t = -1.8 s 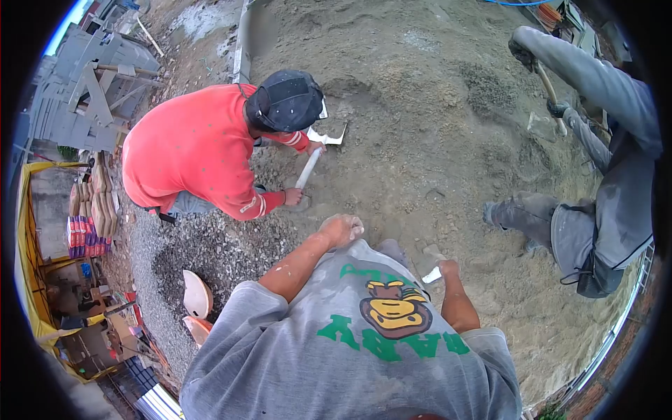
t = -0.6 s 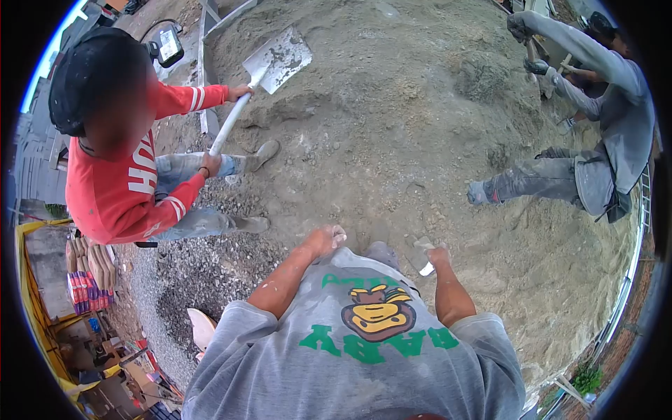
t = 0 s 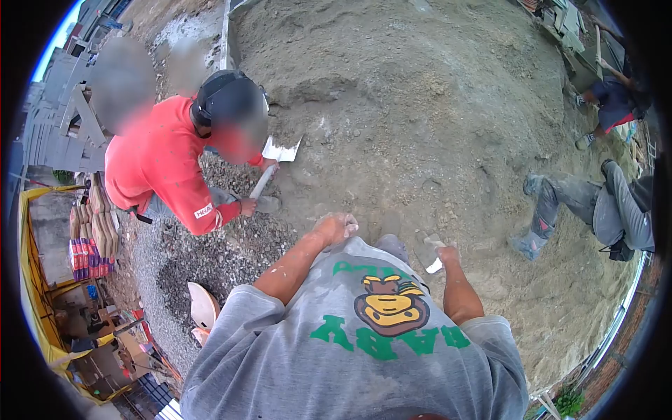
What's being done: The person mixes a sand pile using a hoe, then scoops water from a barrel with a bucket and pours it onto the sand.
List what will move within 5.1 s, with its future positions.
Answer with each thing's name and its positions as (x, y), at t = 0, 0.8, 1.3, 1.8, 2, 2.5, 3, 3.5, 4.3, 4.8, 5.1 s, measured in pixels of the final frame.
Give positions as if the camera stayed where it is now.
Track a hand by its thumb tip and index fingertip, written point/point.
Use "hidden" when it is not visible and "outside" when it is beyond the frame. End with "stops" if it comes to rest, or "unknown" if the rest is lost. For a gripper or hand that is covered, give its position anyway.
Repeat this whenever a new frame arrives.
hoe with wooden handle: (437, 252) (436, 250) (436, 252) (435, 251) (434, 251) (437, 250) (438, 250) (443, 249) (452, 244) (445, 241) (437, 214)
left hand: (355, 228)/(353, 226) (357, 228)/(354, 226) (355, 229)/(354, 227) (352, 230)/(350, 228) (356, 229)/(353, 228) (361, 229)/(360, 227) (365, 226)/(362, 224) (376, 220)/(371, 218) (399, 194)/(393, 191) (378, 142)/(375, 142) (333, 104)/(333, 106)
right hand: (438, 249)/(444, 253) (439, 247)/(444, 251) (438, 247)/(443, 252) (435, 247)/(443, 251) (436, 247)/(443, 251) (439, 248)/(448, 249) (441, 247)/(448, 248) (443, 247)/(449, 250) (448, 246)/(449, 252) (436, 249)/(439, 255) (441, 222)/(440, 229)

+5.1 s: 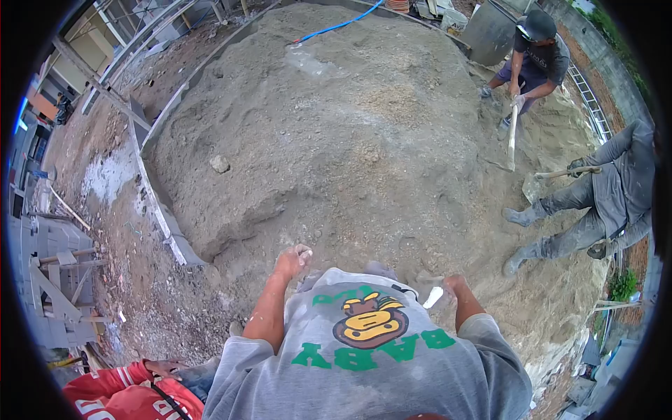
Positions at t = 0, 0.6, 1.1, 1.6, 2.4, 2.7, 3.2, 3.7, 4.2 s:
hoe with wooden handle: (436, 282) (362, 181) (315, 88) (305, 94) (291, 51) (291, 59) (292, 70) (301, 70) (260, 81)
left hand: (308, 254)/(308, 253) (248, 233)/(251, 233) (235, 174)/(237, 178) (215, 100)/(218, 103) (235, 25)/(237, 28) (261, 20)/(264, 24) (341, 49)/(354, 55) (274, 33)/(273, 33) (260, 18)/(260, 22)
right hand: (443, 287)/(445, 292) (394, 164)/(394, 171) (325, 70)/(330, 79) (301, 56)/(313, 61) (271, 50)/(283, 54) (267, 57)/(275, 63) (260, 62)/(269, 67) (267, 66)/(278, 75) (219, 86)/(220, 90)

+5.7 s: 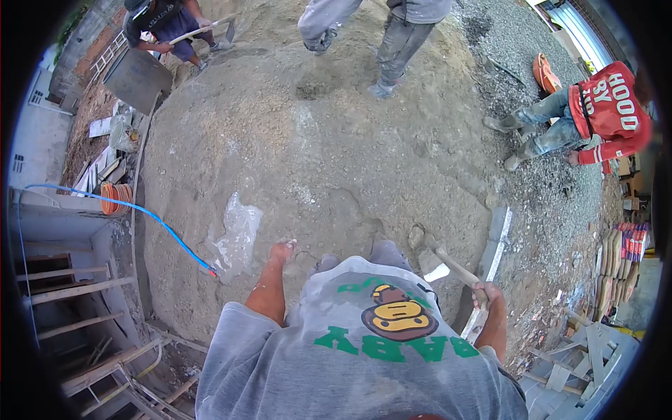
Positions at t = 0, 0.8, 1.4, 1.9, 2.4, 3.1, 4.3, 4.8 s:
hoe with wooden handle: (449, 262) (467, 222) (462, 221) (461, 214) (462, 214) (465, 223) (502, 157) (479, 82)
left hand: (295, 243)/(291, 244) (326, 233)/(323, 238) (318, 174)/(315, 179) (317, 183)/(314, 191) (305, 202)/(301, 203) (320, 183)/(318, 191) (459, 53)/(455, 55) (456, 12)/(453, 13)
right hand: (475, 286)/(473, 288) (482, 222)/(480, 225) (480, 220)/(483, 225) (476, 207)/(480, 211) (471, 206)/(474, 211) (479, 224)/(485, 230) (531, 149)/(530, 155) (494, 68)/(495, 72)

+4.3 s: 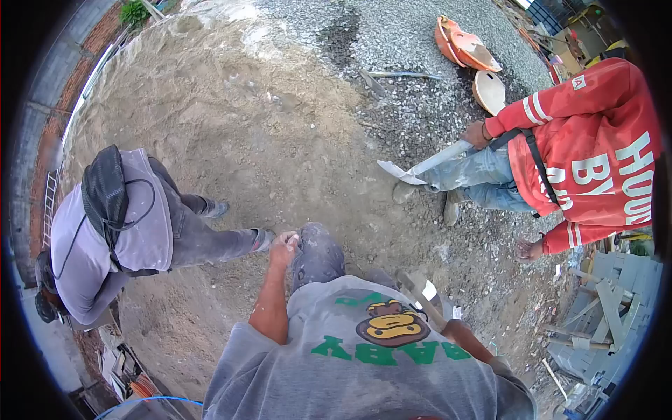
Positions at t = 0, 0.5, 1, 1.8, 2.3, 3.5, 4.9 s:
hoe with wooden handle: (422, 299) (367, 157) (293, 35) (260, 37) (255, 31) stops
left hand: (297, 238)/(294, 236) (257, 133)/(257, 132) (244, 119)/(246, 123) (321, 104)/(323, 112) (402, 92)/(400, 93) (356, 90)/(358, 94) (340, 99)/(342, 102)
right hand: (445, 338)/(448, 331) (374, 165)/(379, 166) (299, 28)/(305, 30) (245, 11)/(244, 10) (251, 11)/(238, 10) (267, 63)/(265, 63) (271, 60)/(269, 59)

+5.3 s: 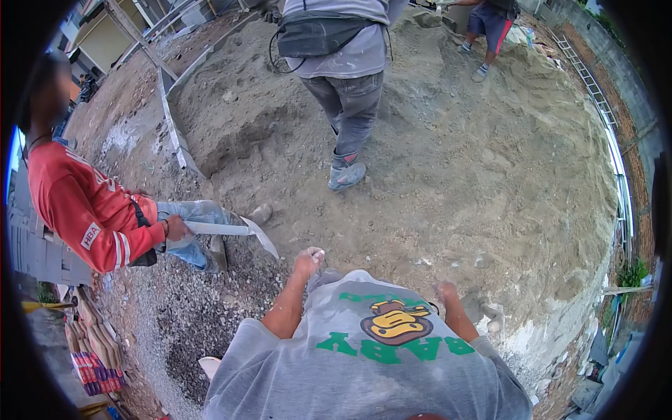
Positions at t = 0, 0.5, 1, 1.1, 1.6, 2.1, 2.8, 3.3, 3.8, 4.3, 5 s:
left hand: (322, 252)/(321, 253) (332, 253)/(331, 254) (308, 267)/(308, 268) (307, 269)/(308, 271) (308, 268)/(309, 273) (312, 265)/(314, 268) (311, 266)/(311, 270) (316, 274)/(312, 278) (317, 268)/(315, 272) stops

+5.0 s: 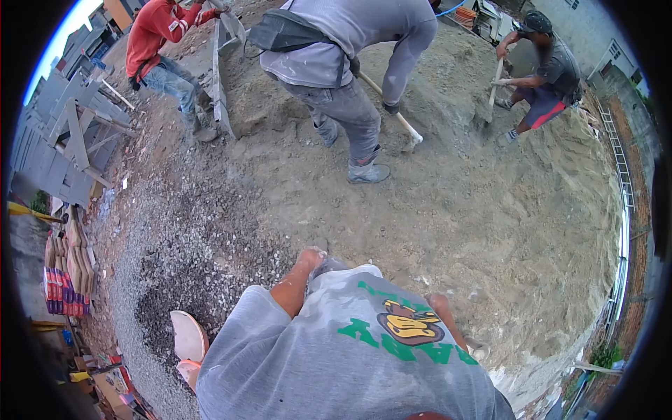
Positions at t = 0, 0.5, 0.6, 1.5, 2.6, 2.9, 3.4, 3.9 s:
left hand: (324, 254)/(323, 258) (324, 254)/(321, 257) (322, 254)/(319, 257) (318, 251)/(318, 254) (316, 248)/(316, 253) (318, 245)/(317, 252) (321, 234)/(322, 238) (338, 214)/(331, 218)
right hand: (424, 300)/(424, 300) (423, 298)/(424, 298) (424, 297)/(424, 297) (420, 298)/(420, 301) (421, 294)/(422, 299) (421, 293)/(423, 300) (421, 294)/(425, 300) (426, 280)/(426, 286)

